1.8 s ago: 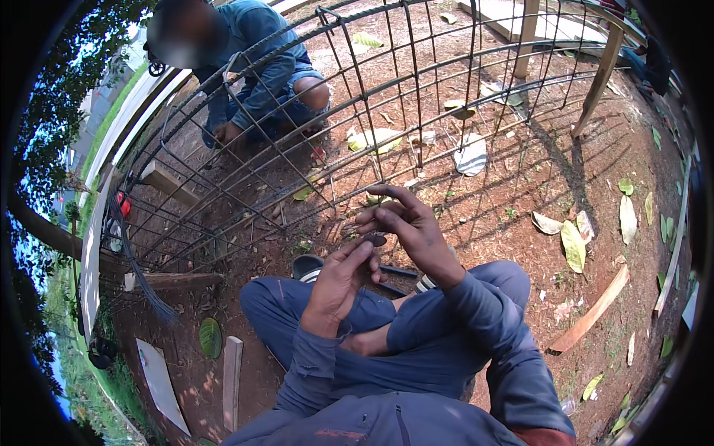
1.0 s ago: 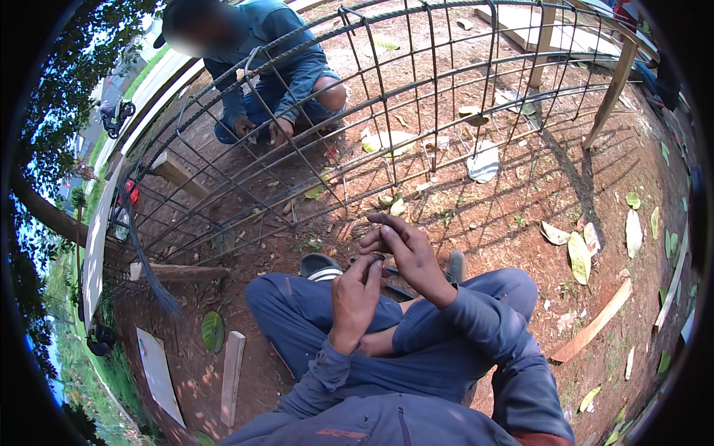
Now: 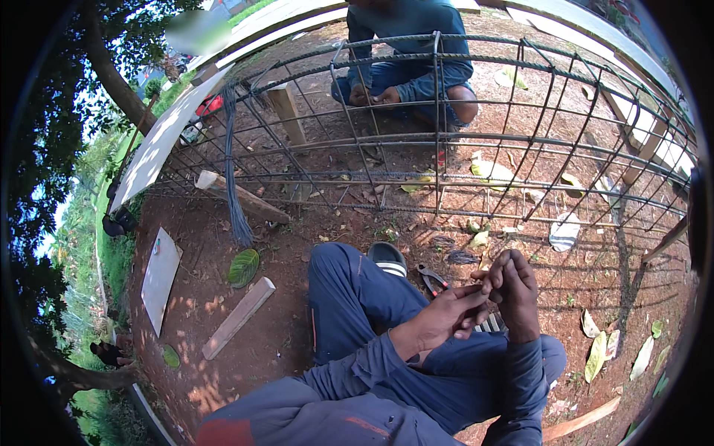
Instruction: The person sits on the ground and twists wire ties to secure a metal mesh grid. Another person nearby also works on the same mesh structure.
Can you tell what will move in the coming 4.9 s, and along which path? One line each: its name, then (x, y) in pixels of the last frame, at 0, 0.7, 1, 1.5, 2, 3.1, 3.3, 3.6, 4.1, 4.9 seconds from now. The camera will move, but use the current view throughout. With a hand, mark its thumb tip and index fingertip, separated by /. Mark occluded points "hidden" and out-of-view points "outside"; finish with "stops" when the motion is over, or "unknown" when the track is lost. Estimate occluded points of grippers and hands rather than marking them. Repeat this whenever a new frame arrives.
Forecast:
small coil of dark tie wire: (489, 288) (482, 268) (488, 268) (483, 266) (481, 289) (419, 348) (411, 350) (415, 345) (440, 302) (449, 247)
left hand: (482, 288)/(490, 296) (469, 298)/(482, 302) (469, 296)/(482, 301) (468, 296)/(482, 297) (467, 301)/(480, 301) (406, 348)/(419, 338) (395, 346)/(406, 335) (398, 339)/(409, 328) (430, 300)/(444, 285) (407, 287)/(420, 273)
right hand: (509, 258)/(498, 269) (498, 270)/(492, 247) (498, 269)/(497, 238) (497, 268)/(495, 240) (500, 277)/(496, 270) (434, 352)/(416, 353) (429, 358)/(410, 358) (431, 354)/(411, 353) (459, 317)/(446, 304) (505, 210)/(503, 180)

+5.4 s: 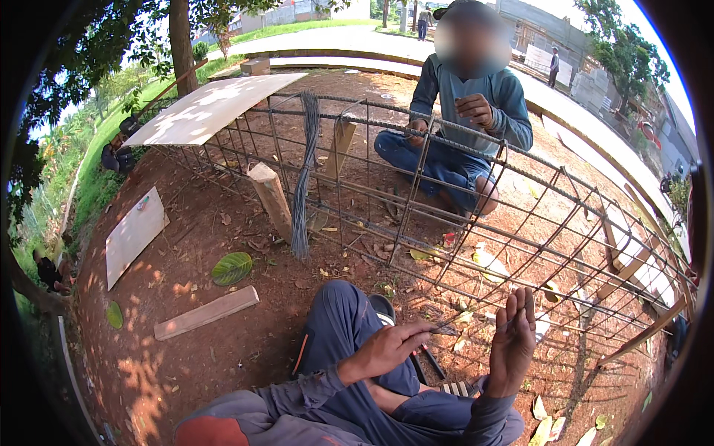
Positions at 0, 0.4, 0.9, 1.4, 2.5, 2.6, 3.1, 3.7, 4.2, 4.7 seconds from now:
small coil of dark tie wire: (474, 311) (479, 318) (476, 319) (435, 332) (449, 327) (463, 320) (495, 326) (490, 327) (518, 315) (513, 311)
left hand: (426, 335)/(432, 323) (434, 339)/(441, 324) (426, 350)/(434, 336) (408, 358)/(418, 344) (429, 319)/(438, 310) (436, 315)/(446, 305) (442, 345)/(453, 331) (460, 323)/(474, 304) (443, 348)/(459, 333) (439, 345)/(463, 334)
right hand: (526, 312)/(525, 289) (530, 314)/(527, 292) (503, 313)/(503, 293) (449, 335)/(440, 318) (462, 336)/(441, 334) (477, 326)/(459, 321) (519, 309)/(509, 300) (511, 313)/(497, 304) (540, 309)/(532, 296) (520, 311)/(517, 299)

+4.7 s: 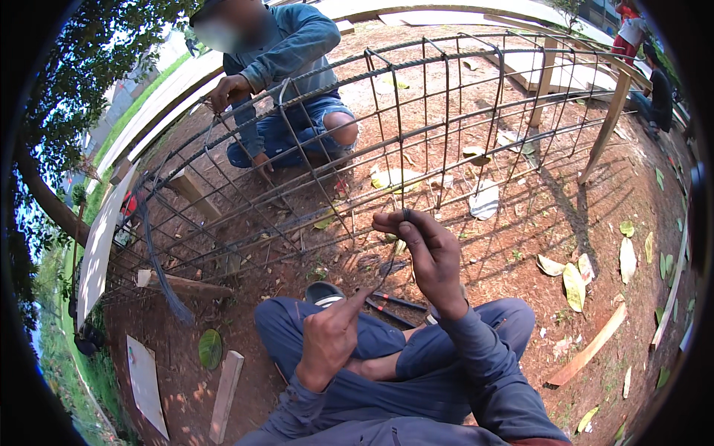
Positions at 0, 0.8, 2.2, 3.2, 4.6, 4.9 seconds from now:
small coil of dark tie wire: (402, 229) (367, 272) (382, 234) (345, 279) (365, 250) (368, 243)
left hand: (357, 308)/(370, 284) (336, 293)/(337, 282) (343, 322)/(347, 310) (287, 259)/(289, 252) (369, 290)/(351, 259) (366, 279)/(351, 254)
right hand: (404, 226)/(392, 217) (378, 287)/(375, 274) (388, 243)/(379, 233) (355, 285)/(345, 293) (379, 247)/(361, 253) (380, 240)/(364, 247)

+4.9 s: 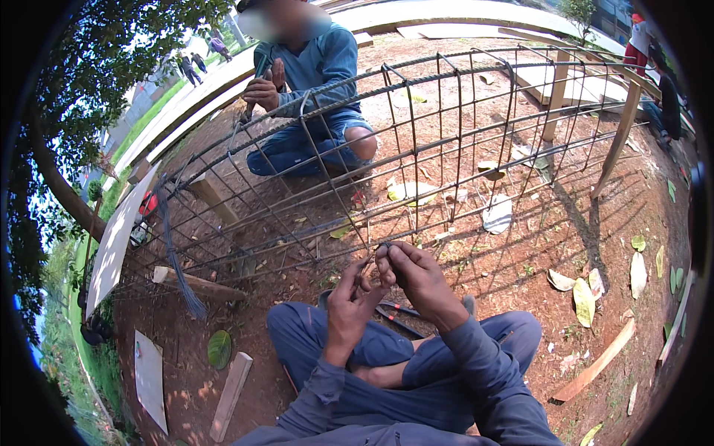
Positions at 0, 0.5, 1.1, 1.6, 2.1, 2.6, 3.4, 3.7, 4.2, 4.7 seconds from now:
small coil of dark tie wire: (382, 251) (445, 221) (418, 224) (383, 271) (419, 235) (405, 237) (371, 270) (368, 276) (376, 262) (375, 255)
left hand: (378, 286)/(364, 262) (334, 293)/(340, 283) (376, 335)/(384, 319) (328, 234)/(331, 228) (387, 280)/(391, 266) (388, 299)/(389, 281) (357, 289)/(364, 276) (347, 283)/(358, 269) (364, 262)/(365, 248) (389, 283)/(365, 249)
right hand: (393, 248)/(377, 254) (465, 211)/(449, 215) (420, 234)/(415, 221) (392, 281)/(381, 278) (426, 224)/(410, 223) (404, 242)/(397, 234) (376, 285)/(374, 272) (376, 284)/(372, 275) (382, 262)/(370, 261) (379, 259)/(366, 256)

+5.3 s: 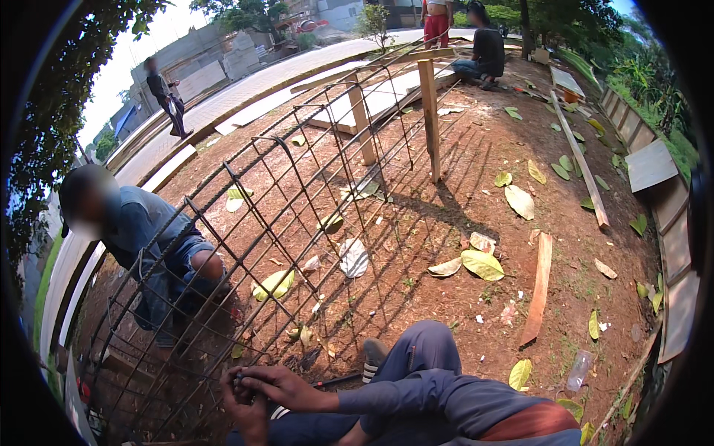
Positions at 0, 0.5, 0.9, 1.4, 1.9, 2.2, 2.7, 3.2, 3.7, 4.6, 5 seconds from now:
small coil of dark tie wire: (239, 381) (240, 385) (238, 388) (242, 391) (249, 386) (246, 384) (252, 383) (251, 375) (268, 376) stops
left hand: (261, 383)/(237, 368) (263, 386)/(238, 370) (263, 388)/(235, 373) (264, 390)/(237, 376) (271, 394)/(243, 374) (269, 402)/(242, 377) (268, 398)/(245, 374) (268, 393)/(244, 370) (252, 379)/(246, 365) (242, 371)/(240, 369) (242, 374)/(241, 371)
right hand: (247, 383)/(237, 376) (247, 389)/(237, 379) (249, 390)/(241, 388) (250, 392)/(241, 388) (258, 387)/(253, 383) (258, 389)/(250, 382) (265, 391)/(252, 383) (264, 384)/(251, 373) (277, 373)/(267, 371) (273, 369)/(266, 369) (271, 365)/(260, 367)

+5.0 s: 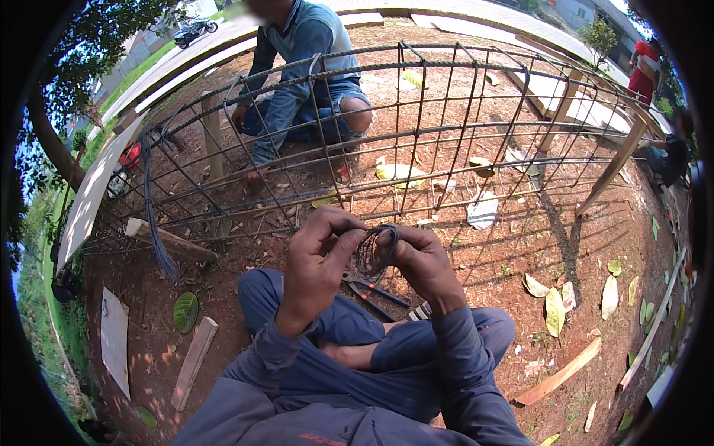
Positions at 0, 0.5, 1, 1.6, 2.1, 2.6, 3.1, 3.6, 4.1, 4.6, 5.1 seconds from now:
small coil of dark tie wire: (376, 250) (378, 246) (389, 230) (393, 229) (390, 226) (407, 216) (417, 208) (399, 200) (385, 196) (389, 195) (385, 199)
left hand: (359, 234)/(360, 230) (371, 257)/(375, 247) (355, 232)/(361, 231) (352, 235)/(356, 236) (348, 226)/(353, 225) (369, 253)/(361, 239) (406, 249)/(385, 213) (397, 225)/(381, 200) (383, 215)/(374, 201) (387, 211)/(379, 198) (384, 216)/(378, 209)
right hand: (393, 246)/(372, 238) (392, 244)/(377, 242) (402, 238)/(392, 232) (410, 230)/(397, 230) (407, 228)/(393, 223) (423, 217)/(408, 207) (424, 216)/(419, 193) (399, 214)/(403, 198) (385, 213)/(394, 192) (388, 206)/(393, 190) (388, 208)/(390, 197)

